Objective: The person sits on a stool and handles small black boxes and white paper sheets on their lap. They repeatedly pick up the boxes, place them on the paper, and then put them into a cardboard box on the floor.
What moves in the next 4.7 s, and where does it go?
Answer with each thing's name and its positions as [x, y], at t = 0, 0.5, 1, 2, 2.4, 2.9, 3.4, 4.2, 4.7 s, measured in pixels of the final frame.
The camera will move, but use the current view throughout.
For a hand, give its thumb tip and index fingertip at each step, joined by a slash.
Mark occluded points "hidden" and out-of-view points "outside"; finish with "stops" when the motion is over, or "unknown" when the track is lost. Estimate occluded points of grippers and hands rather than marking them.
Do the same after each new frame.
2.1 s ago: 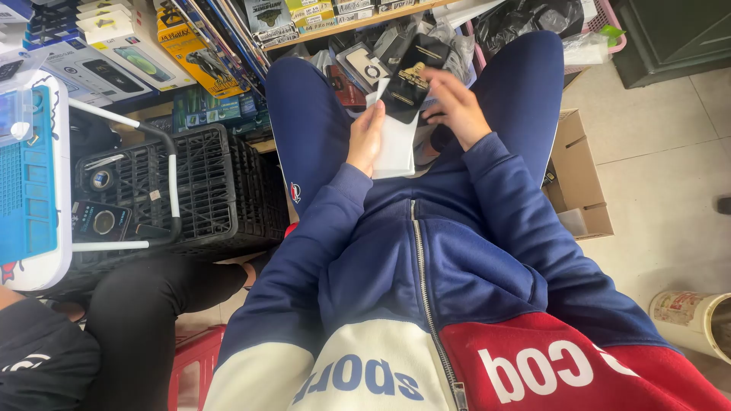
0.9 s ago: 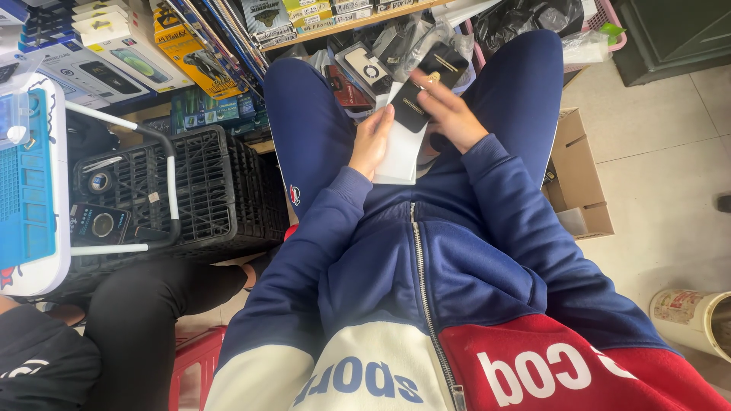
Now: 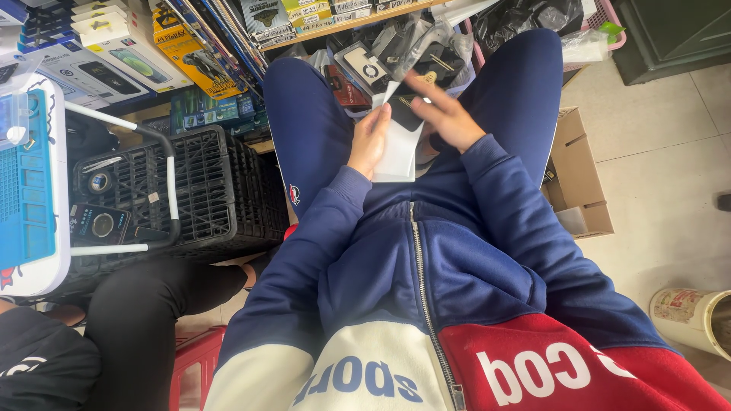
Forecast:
black screen protector with gold logo: [424, 88] [425, 87] [407, 74] [433, 93] [427, 87] [427, 87] [424, 84] [412, 77] [419, 83]
left hand: [387, 105]/[396, 118] [387, 104]/[392, 125] [373, 100]/[384, 104] [395, 109]/[402, 126] [391, 104]/[399, 105] [392, 104]/[403, 107] [386, 105]/[397, 107] [376, 104]/[387, 103] [384, 107]/[392, 107]
right hand: [414, 102]/[407, 76] [448, 76]/[460, 43] [415, 101]/[400, 103] [445, 77]/[458, 44] [410, 104]/[400, 89] [401, 118]/[390, 102] [430, 87]/[429, 57] [425, 90]/[416, 69] [443, 75]/[441, 51]

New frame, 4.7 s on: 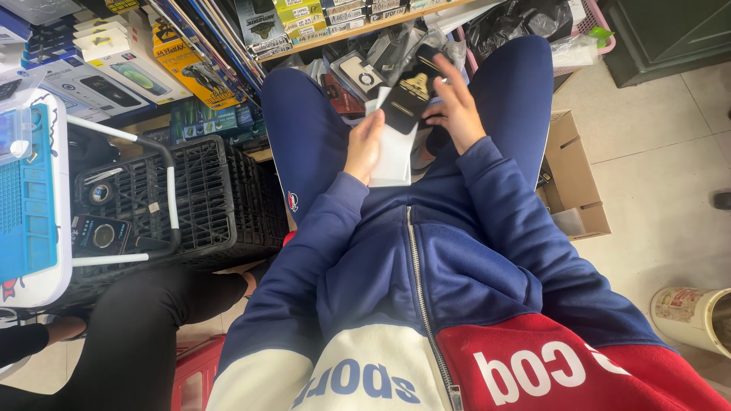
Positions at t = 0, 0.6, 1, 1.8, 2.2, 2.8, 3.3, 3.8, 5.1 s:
black screen protector with gold logo: [413, 89] [417, 89] [421, 92] [426, 87] [433, 94] [420, 87] [415, 86] [405, 80] [421, 90]
left hand: [380, 113]/[388, 112] [381, 113]/[391, 114] [386, 109]/[393, 109] [398, 119]/[408, 122] [398, 118]/[409, 125] [387, 112]/[399, 122] [387, 107]/[392, 107] [376, 111]/[383, 111] [387, 111]/[392, 111]
right hand: [436, 81]/[434, 57] [415, 98]/[401, 84] [399, 117]/[391, 100] [427, 91]/[426, 80] [470, 68]/[459, 77] [407, 104]/[452, 45] [411, 93]/[403, 79] [395, 127]/[383, 122] [403, 115]/[392, 100]

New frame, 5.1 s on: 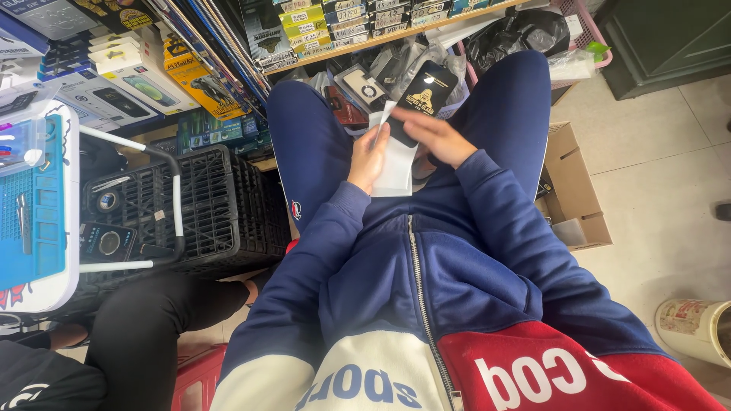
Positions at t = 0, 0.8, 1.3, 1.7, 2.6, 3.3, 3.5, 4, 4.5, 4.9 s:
black screen protector with gold logo: [421, 102] [418, 80] [433, 88] [425, 66] [415, 84] [406, 99] [407, 105] stops
white paper sleeve: [395, 163] [394, 152] [404, 154] [399, 125] [402, 150] [392, 176] stops
stack of white paper sleeves: [393, 167] [393, 156] [401, 157] [397, 127] [402, 152] [391, 179] stops
left hand: [388, 122]/[393, 121] [384, 111]/[391, 110] [396, 122]/[406, 126] [392, 91]/[406, 107] [388, 115]/[395, 116] [377, 139]/[382, 138] stops
right hand: [404, 125]/[394, 111] [395, 117]/[384, 106] [432, 71]/[427, 56] [404, 84]/[394, 77] [400, 105]/[385, 108] [396, 122]/[384, 116] [401, 137]/[391, 136] [392, 149]/[383, 140] [414, 124]/[406, 113] [424, 115]/[417, 106]

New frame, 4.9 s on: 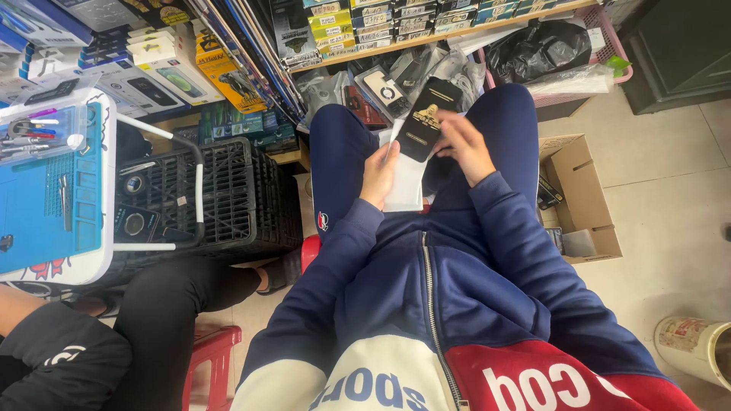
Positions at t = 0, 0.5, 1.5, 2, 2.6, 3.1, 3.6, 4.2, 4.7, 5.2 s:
black screen protector with gold logo: [427, 118] [434, 124] [449, 115] [451, 104] [439, 125] [430, 126] [422, 133] hidden hidden hidden
white paper sleeve: [405, 179] [408, 183] [414, 179] [415, 179] [416, 183] [414, 176] [414, 175] [458, 134] [619, 200] [583, 242]
left hand: [401, 140]/[405, 138] [405, 144]/[412, 143] [412, 149]/[414, 150] [411, 149]/[415, 153] [416, 152]/[424, 154] [413, 152]/[421, 152] [420, 148]/[422, 148] [402, 147]/[414, 149] [406, 149]/[421, 153] [413, 150]/[427, 150]
right hand: [443, 123]/[437, 114] [417, 145]/[408, 139] [462, 116]/[462, 120] [455, 114]/[457, 111] [457, 125]/[463, 94] [449, 121]/[447, 119] [432, 140]/[431, 133] [477, 113]/[486, 104] [652, 199]/[654, 202] [597, 247]/[603, 245]

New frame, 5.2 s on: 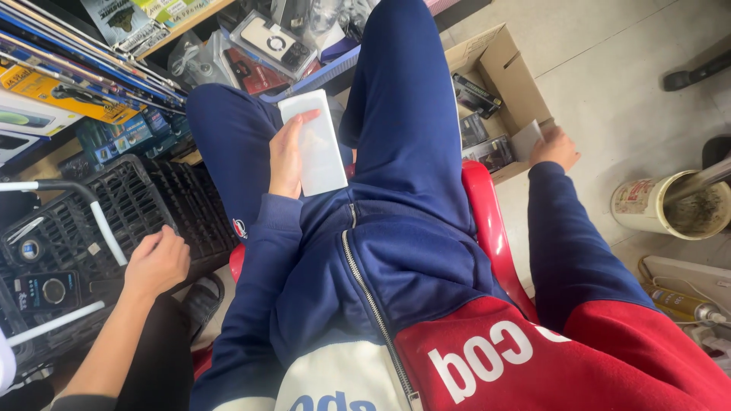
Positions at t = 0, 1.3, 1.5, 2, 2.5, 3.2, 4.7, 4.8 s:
white paper sleeve: [527, 140] [506, 163] stops
black screen protector with gold logo: hidden hidden hidden hidden hidden [325, 52] [314, 73] [320, 80]
left hand: [301, 115]/[319, 109] [298, 115]/[280, 93] [308, 114]/[312, 110] [312, 123]/[320, 123] [308, 120]/[318, 121] [305, 117]/[315, 114] [289, 113]/[300, 109] [294, 113]/[304, 108]
right hand: [541, 142]/[546, 138] [330, 76]/[326, 64] [331, 71]/[322, 73] [315, 90]/[317, 92] [314, 93]/[314, 87] [329, 59]/[332, 71] [303, 99]/[289, 76] [322, 66]/[317, 30]

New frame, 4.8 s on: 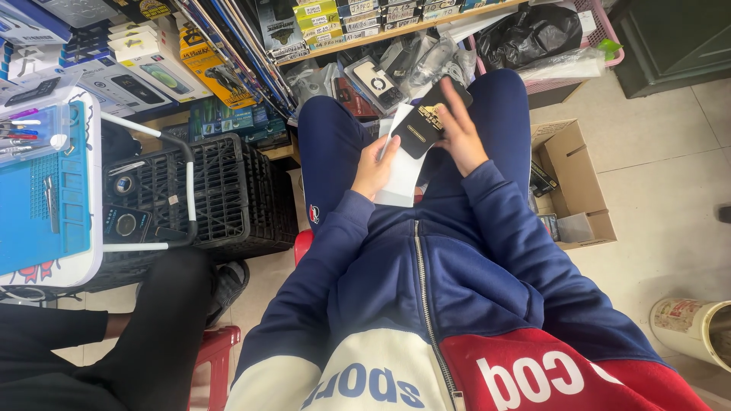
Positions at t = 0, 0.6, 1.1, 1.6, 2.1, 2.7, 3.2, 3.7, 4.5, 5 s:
black screen protector with gold logo: [432, 118] [429, 115] [422, 109] [409, 101] [428, 114] [432, 119] [432, 120] [429, 118] [424, 114] [425, 113]
left hand: [402, 137]/[408, 136] [399, 137]/[405, 135] [395, 133]/[399, 131] [383, 131]/[389, 128] [396, 137]/[406, 143] [405, 138]/[410, 139] [404, 138]/[410, 139] [398, 139]/[404, 138] [395, 135]/[401, 135] [398, 133]/[402, 132]
right hand: [439, 107]/[443, 81] [445, 106]/[455, 80] [425, 118]/[419, 104] [407, 153]/[394, 144] [442, 109]/[459, 78] [446, 104]/[464, 76] [439, 110]/[444, 85] [429, 116]/[426, 96] [435, 112]/[441, 86] [450, 102]/[460, 78]

